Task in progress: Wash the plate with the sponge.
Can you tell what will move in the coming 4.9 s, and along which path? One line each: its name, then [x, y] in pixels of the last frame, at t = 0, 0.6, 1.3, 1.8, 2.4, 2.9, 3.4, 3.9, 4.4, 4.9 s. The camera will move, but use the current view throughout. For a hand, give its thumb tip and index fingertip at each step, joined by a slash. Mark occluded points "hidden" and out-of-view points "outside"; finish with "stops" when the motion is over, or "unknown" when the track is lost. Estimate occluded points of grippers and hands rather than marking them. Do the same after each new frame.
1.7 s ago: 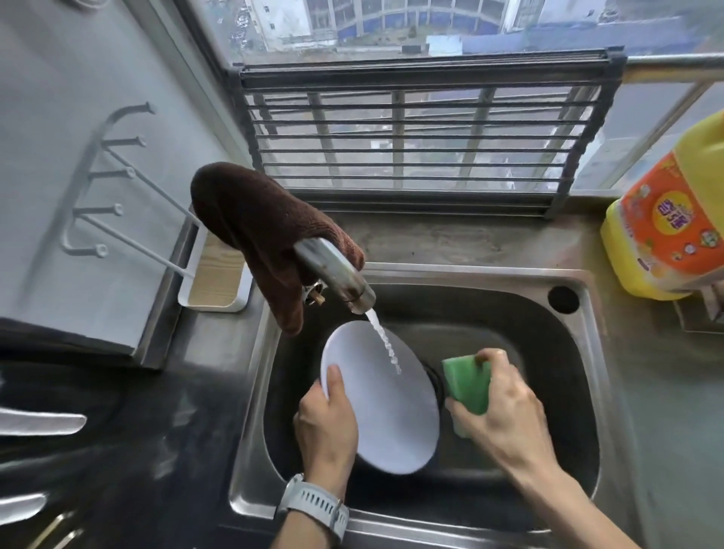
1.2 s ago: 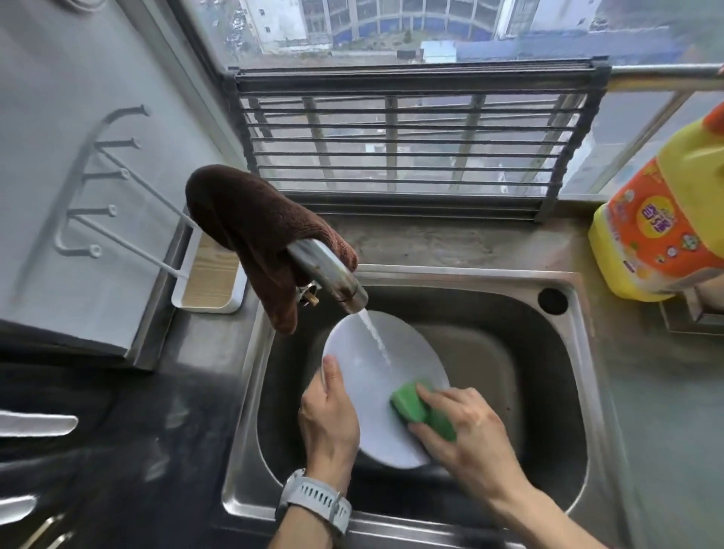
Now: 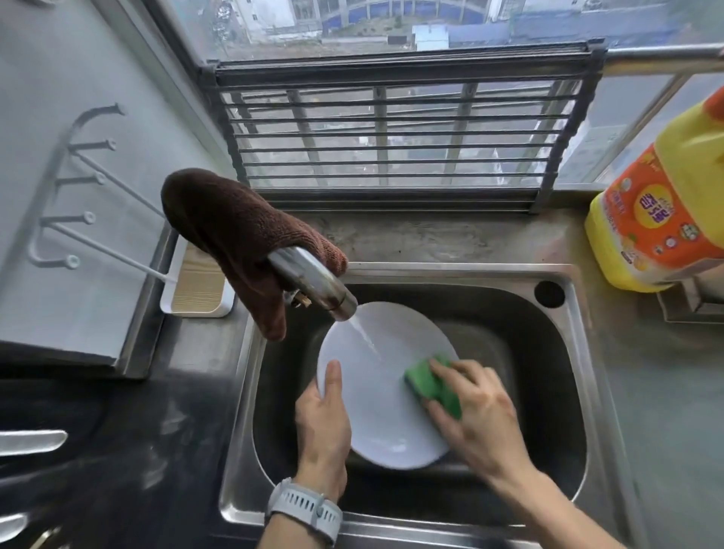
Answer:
white round plate: [389, 385] [386, 398] [386, 386] [392, 400] [377, 379] [385, 396] [370, 381] [363, 391] [406, 374] [438, 365]
green sponge: [433, 385] [480, 382] [491, 380] stops
left hand: [337, 361]/[353, 367] [333, 363]/[346, 374] [322, 344]/[349, 361] [334, 359]/[348, 376] [326, 350]/[332, 359] [360, 384]/[350, 407] [361, 369]/[369, 387] [321, 362]/[344, 370] [401, 421]/[418, 386] [360, 385]/[349, 375]
right hand: [427, 403]/[432, 366] [479, 397]/[493, 367] [389, 405]/[401, 350] [432, 380]/[461, 333] [415, 361]/[413, 354] [419, 339]/[425, 366] [360, 449]/[360, 365] [343, 324]/[353, 293] [433, 331]/[406, 364] [480, 371]/[472, 371]

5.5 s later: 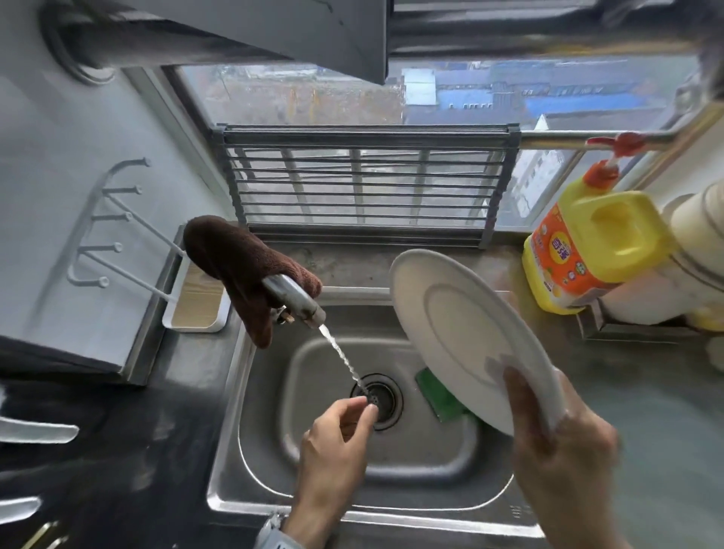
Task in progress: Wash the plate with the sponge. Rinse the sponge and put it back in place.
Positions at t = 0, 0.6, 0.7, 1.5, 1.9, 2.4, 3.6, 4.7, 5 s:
white round plate: [475, 342] [458, 338] [438, 355] [512, 399] [639, 439] [665, 446] stops
green sponge: [441, 393] [441, 393] [441, 393] [441, 393] [441, 393] [439, 378] [359, 348] hidden hidden
left hand: [375, 407]/[371, 403] [403, 388]/[396, 374] [406, 401]/[396, 387] [475, 420]/[471, 405] [608, 439]/[595, 435] [397, 388]/[400, 397] [333, 333]/[350, 338] [341, 332]/[363, 341] [345, 348]/[358, 357]
right hand: [510, 376]/[502, 356] [499, 375]/[499, 392] [485, 373]/[483, 381] [624, 445]/[614, 455] outside [440, 379]/[452, 360] [336, 327]/[324, 353] [342, 338]/[334, 325] [342, 347]/[334, 341]

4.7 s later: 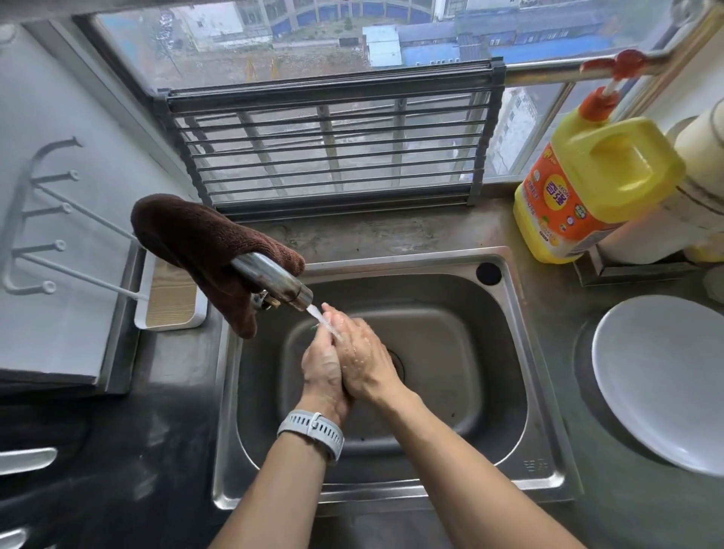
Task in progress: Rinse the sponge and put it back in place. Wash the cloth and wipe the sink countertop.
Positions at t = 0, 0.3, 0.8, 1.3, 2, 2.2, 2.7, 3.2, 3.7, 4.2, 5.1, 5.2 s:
green sponge: hidden hidden [347, 340] [336, 357] [372, 365] [424, 373] [454, 366] [471, 320] [477, 216] stops
left hand: [333, 311]/[358, 318] [339, 328]/[354, 336] [340, 339]/[336, 318] [318, 348]/[353, 340] [370, 343]/[395, 347] [411, 358]/[411, 349] [436, 381]/[427, 362] [452, 318]/[445, 312] [454, 208]/[446, 201] [463, 219]/[449, 205] [606, 151]/[583, 153] [574, 175]/[539, 176]
right hand: [334, 318]/[324, 305] [336, 327]/[327, 321] [344, 300]/[323, 322] [338, 335]/[333, 362] [374, 339]/[365, 367] [423, 370]/[419, 329] [474, 388]/[478, 370] [496, 325]/[504, 304] [505, 214]/[515, 195] [501, 227]/[502, 215] [669, 123]/[707, 116] [641, 124]/[660, 118]

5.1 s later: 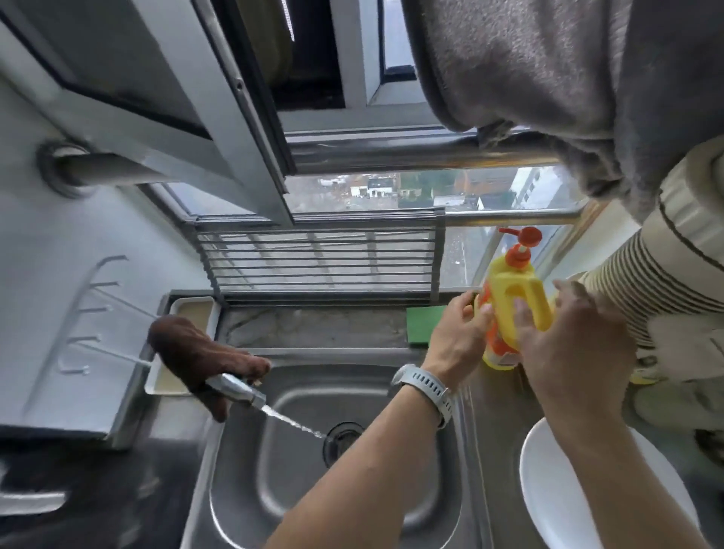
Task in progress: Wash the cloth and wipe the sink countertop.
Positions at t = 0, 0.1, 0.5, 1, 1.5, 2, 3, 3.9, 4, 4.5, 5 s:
dark brown cloth: [200, 358] [200, 358] [194, 360] [213, 395] [327, 443] [319, 439] [307, 443] [313, 443] [314, 441] [324, 449] [321, 439]
left hand: [495, 305]/[489, 297] [457, 330]/[447, 318] [129, 379]/[117, 361] [151, 439]/[144, 434] [308, 463]/[298, 435] [313, 415]/[312, 421] [286, 411]/[304, 418] [299, 415]/[304, 406] [293, 414]/[300, 406] [312, 429]/[318, 412] [294, 404]/[313, 412]
right hand: [523, 301]/[555, 296] [487, 311]/[507, 303] [192, 349]/[212, 349] [185, 404]/[202, 406] [324, 445]/[327, 420] [303, 401]/[288, 419] [293, 405]/[288, 445] [317, 408]/[295, 421] [316, 401]/[289, 416] [317, 421]/[315, 410] [292, 395]/[283, 417]

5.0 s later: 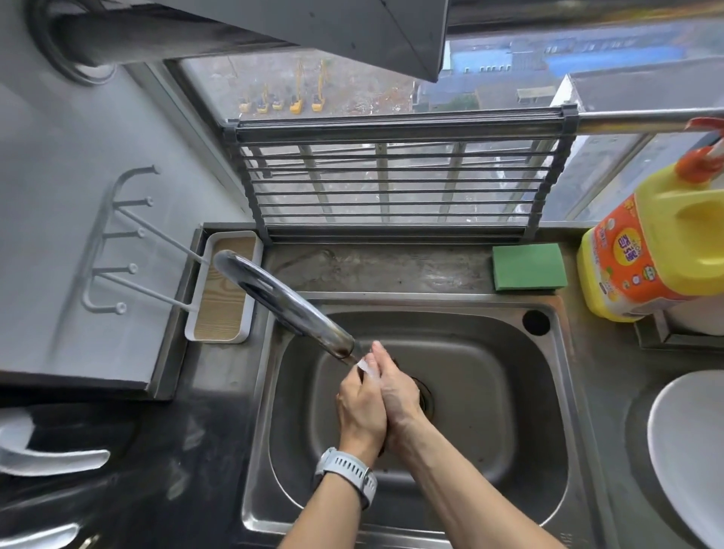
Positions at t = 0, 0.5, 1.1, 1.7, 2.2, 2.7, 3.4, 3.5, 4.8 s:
dark brown cloth: [391, 394] [387, 382] [398, 399] [387, 434] [386, 430] [404, 395] hidden hidden [407, 472]
left hand: [369, 354]/[389, 364] [362, 362]/[386, 372] [388, 377]/[387, 380] [374, 363]/[396, 378] [379, 358]/[403, 368] [376, 346]/[395, 372] [368, 372]/[394, 383] [372, 377]/[395, 385] [353, 486]/[341, 420]
right hand: [366, 344]/[356, 369] [365, 355]/[367, 379] [384, 368]/[365, 382] [373, 348]/[360, 385] [383, 355]/[378, 383] [388, 355]/[370, 361] [370, 374]/[364, 394] [368, 379]/[364, 398] [452, 488]/[445, 458]

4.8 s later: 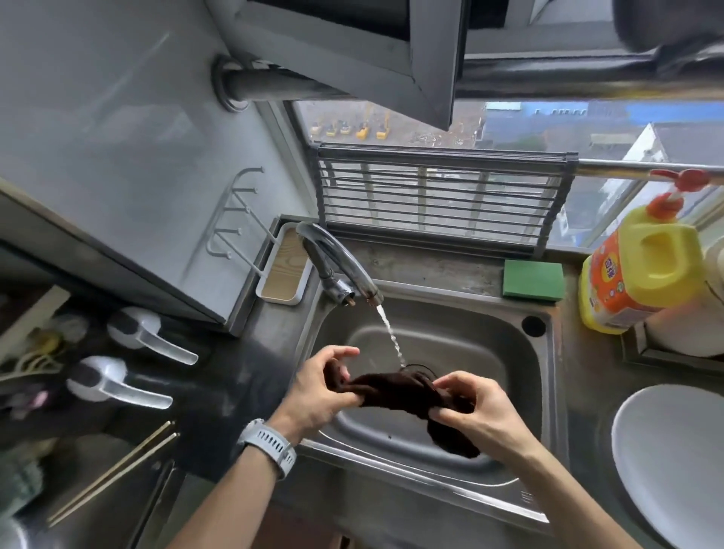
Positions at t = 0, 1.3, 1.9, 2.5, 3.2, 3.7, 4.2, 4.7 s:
dark brown cloth: [402, 398] [282, 349] [334, 436] [534, 412] [534, 372] [409, 448] [374, 379] [466, 385]
left hand: [361, 400]/[360, 355] [277, 371]/[283, 346] [340, 467]/[347, 434] [536, 473]/[534, 477] [534, 430]/[536, 423] [381, 438]/[377, 445] [357, 390]/[354, 369] [441, 414]/[448, 386]
right hand: [433, 415]/[431, 394] [298, 350]/[314, 353] [359, 461]/[373, 474] [550, 466]/[547, 431] [541, 413]/[539, 392] [383, 445]/[393, 458] [378, 385]/[371, 360] [474, 386]/[474, 372]

